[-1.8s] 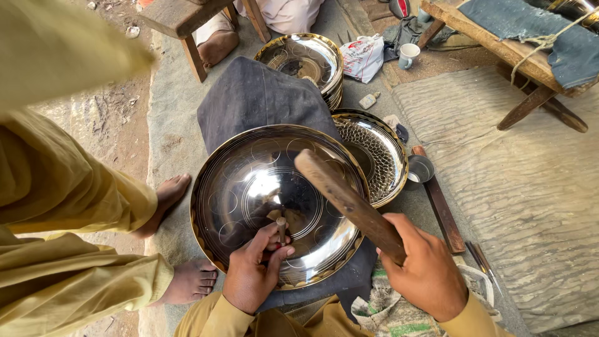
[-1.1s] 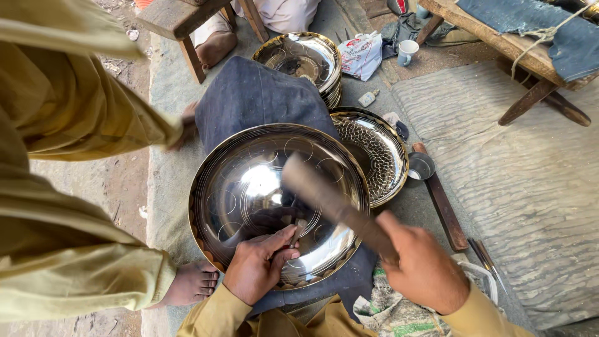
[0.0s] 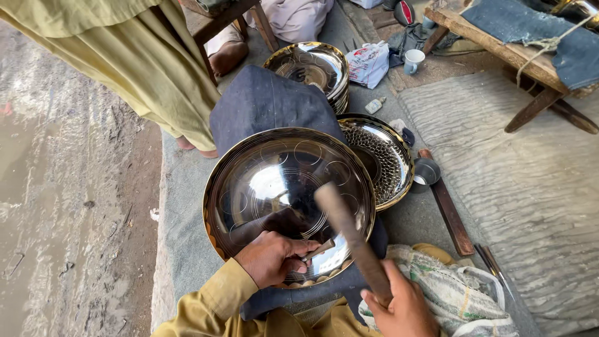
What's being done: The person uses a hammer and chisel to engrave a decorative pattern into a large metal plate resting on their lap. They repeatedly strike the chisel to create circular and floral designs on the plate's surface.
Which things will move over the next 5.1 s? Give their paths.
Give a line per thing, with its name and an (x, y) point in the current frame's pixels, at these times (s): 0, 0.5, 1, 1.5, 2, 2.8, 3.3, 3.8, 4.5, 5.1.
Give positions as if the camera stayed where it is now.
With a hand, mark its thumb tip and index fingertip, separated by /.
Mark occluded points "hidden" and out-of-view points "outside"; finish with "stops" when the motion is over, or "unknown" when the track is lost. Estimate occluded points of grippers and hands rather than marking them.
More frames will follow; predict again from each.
wooden hammering stick: (360, 253) (389, 183) (371, 214) (397, 205) (378, 226) (371, 202) (374, 226) (367, 215) (377, 252) (371, 196)
small metal chisel: (318, 250) (238, 238) (305, 217) (324, 224) (326, 228) (292, 241) (293, 248) (310, 236) (328, 248) (203, 297)
left hand: (304, 269)/(319, 246) (253, 249)/(241, 229) (309, 244)/(308, 210) (324, 240)/(328, 213) (320, 243)/(328, 217) (305, 255)/(292, 232) (306, 257)/(297, 237) (313, 257)/(310, 227) (321, 271)/(326, 243) (226, 304)/(204, 287)
right hand: (361, 295)/(373, 277) (374, 227)/(385, 212) (353, 248)/(371, 238) (406, 239)/(415, 211) (416, 259)/(406, 231) (388, 237)/(395, 208) (401, 234)/(377, 213) (395, 238)/(391, 219) (394, 285)/(398, 256) (367, 232)/(377, 208)

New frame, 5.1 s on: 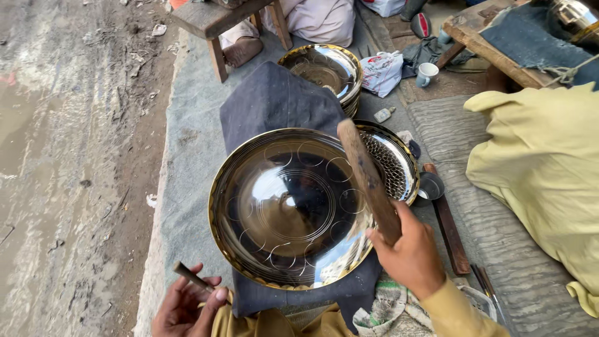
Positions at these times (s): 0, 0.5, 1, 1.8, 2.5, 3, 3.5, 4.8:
wooden hammering stick: (376, 195) (409, 201) (383, 193) (384, 230) (379, 263) (342, 217) (378, 223) (395, 260)
small metal chisel: (198, 282) (292, 224) (307, 216) (258, 225) (328, 244) (271, 240) (279, 242) (332, 234)
large shiny gold-rimmed plate with engraved circles: (294, 209) (291, 211) (286, 210) (289, 213) (295, 195) stops
left hand: (221, 291)/(200, 271) (297, 246)/(292, 214) (312, 239)/(312, 206) (276, 237)/(266, 207) (307, 256)/(331, 236) (298, 247)/(284, 238) (303, 245)/(293, 237) (316, 244)/(331, 226)
right hand: (369, 231)/(381, 207) (377, 228)/(395, 218) (366, 227)/(379, 209) (359, 256)/(375, 241) (392, 300)/(397, 254) (377, 226)/(353, 204) (402, 234)/(381, 212) (390, 293)/(405, 263)

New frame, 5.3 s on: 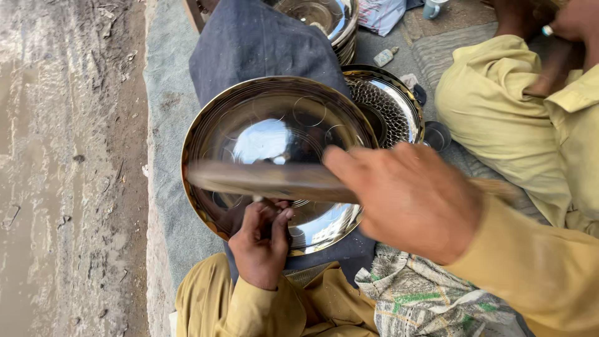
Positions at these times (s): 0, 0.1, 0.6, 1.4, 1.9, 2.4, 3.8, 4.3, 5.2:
wooden hammering stick: (342, 184) (356, 188) (318, 166) (369, 200) (395, 213) (375, 211) (354, 178) (371, 224) (397, 241)
small metal chisel: (269, 206) (265, 215) (259, 207) (299, 202) (315, 209) (313, 203) (274, 212) (313, 208) (329, 217)
left hand: (285, 212)/(274, 202) (284, 212)/(268, 201) (285, 207)/(268, 209) (304, 212)/(303, 190) (309, 224)/(322, 195) (305, 220)/(310, 194) (294, 214)/(282, 208) (312, 222)/(319, 196) (302, 223)/(331, 207)
right hand: (376, 193)/(349, 170) (351, 193)/(331, 171) (324, 173)/(310, 143) (414, 234)/(399, 197) (397, 249)/(413, 219) (399, 241)/(398, 213) (355, 178)/(342, 167) (393, 256)/(394, 226) (377, 264)/(400, 252)

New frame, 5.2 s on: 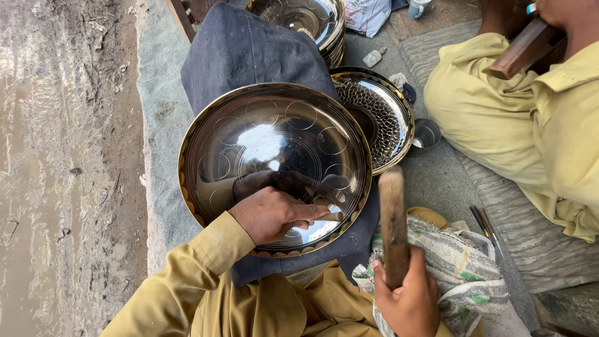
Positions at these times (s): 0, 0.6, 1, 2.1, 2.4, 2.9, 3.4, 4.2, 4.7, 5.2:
wooden hammering stick: (395, 239) (356, 193) (340, 190) (368, 184) (329, 150) (336, 144) (370, 197) (394, 235) (386, 246) (373, 156)
small metal chisel: (327, 217) (287, 195) (258, 225) (264, 200) (265, 199) (276, 196) (298, 200) (334, 220) (334, 220) (232, 207)
left hand: (300, 224)/(328, 207) (287, 210)/(288, 187) (274, 218)/(259, 213) (288, 206)/(270, 200) (288, 205)/(271, 205) (292, 206)/(277, 185) (304, 211)/(300, 188) (315, 229)/(340, 211) (307, 221)/(337, 212) (241, 204)/(233, 190)
right hand: (376, 262)/(398, 249) (384, 217)/(379, 191) (317, 199)/(315, 187) (391, 213)/(389, 177) (370, 152)/(347, 132) (391, 167)/(382, 142) (412, 217)/(388, 186) (374, 264)/(394, 260) (368, 265)/(385, 261) (360, 192)/(369, 164)

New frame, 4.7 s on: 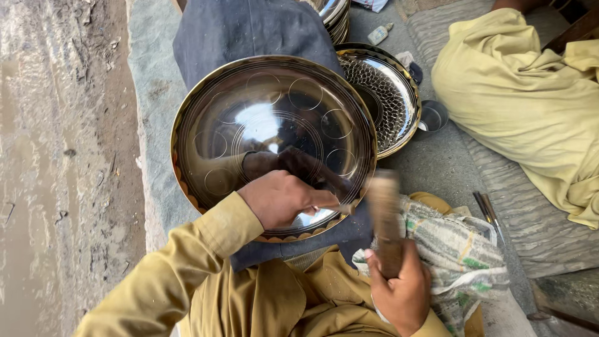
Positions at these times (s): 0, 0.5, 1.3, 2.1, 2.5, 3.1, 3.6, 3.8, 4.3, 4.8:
wooden hammering stick: (387, 234) (376, 141) (417, 211) (332, 154) (365, 170) (395, 215) (388, 215) (377, 198) (354, 161) (346, 136)
small metal chisel: (334, 208) (228, 196) (330, 195) (262, 201) (288, 184) (335, 194) (335, 192) (314, 184) (263, 194) (256, 189)
left hand: (307, 210)/(337, 200) (238, 193)/(228, 178) (311, 209)/(332, 189) (289, 203)/(270, 200) (299, 200)/(292, 187) (315, 211)/(348, 188) (313, 205)/(332, 185) (309, 199)/(316, 174) (281, 195)/(270, 187) (285, 189)/(270, 186)
right hand: (369, 253)/(387, 249) (362, 179)/(372, 150) (402, 235)/(418, 209) (344, 157)/(323, 133) (414, 199)/(398, 167) (386, 251)/(406, 225) (392, 248)/(404, 227) (402, 227)/(406, 195) (341, 168)/(332, 150) (334, 144)/(325, 112)

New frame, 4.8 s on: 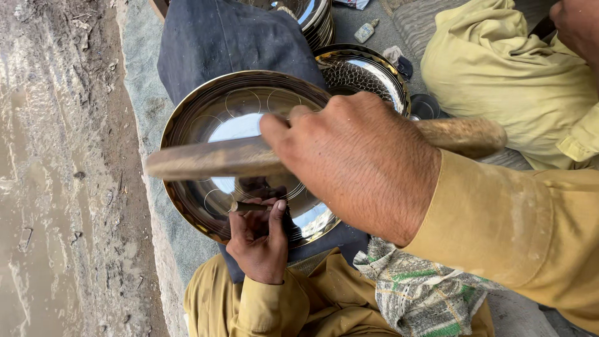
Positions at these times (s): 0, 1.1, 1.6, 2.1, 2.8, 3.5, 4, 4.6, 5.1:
wooden hammering stick: (323, 152) (386, 180) (392, 185) (382, 190) (335, 162) (336, 154) (372, 182) (367, 231) (380, 212)
small metal chisel: (250, 207) (299, 194) (307, 190) (313, 198) (254, 214) (253, 208) (271, 195) (323, 217) (322, 205)
left hand: (279, 203)/(264, 202) (303, 208)/(300, 185) (306, 215)/(309, 188) (304, 215)/(310, 191) (277, 213)/(263, 211) (281, 210)/(260, 203) (294, 206)/(284, 194) (306, 228)/(329, 211) (301, 220)/(324, 197)
right hand: (313, 161)/(299, 130) (406, 223)/(408, 191) (402, 226)/(415, 198) (391, 237)/(389, 207) (296, 172)/(286, 156) (309, 164)/(301, 146) (392, 190)/(368, 161) (369, 255)/(388, 244) (375, 250)/(390, 230)

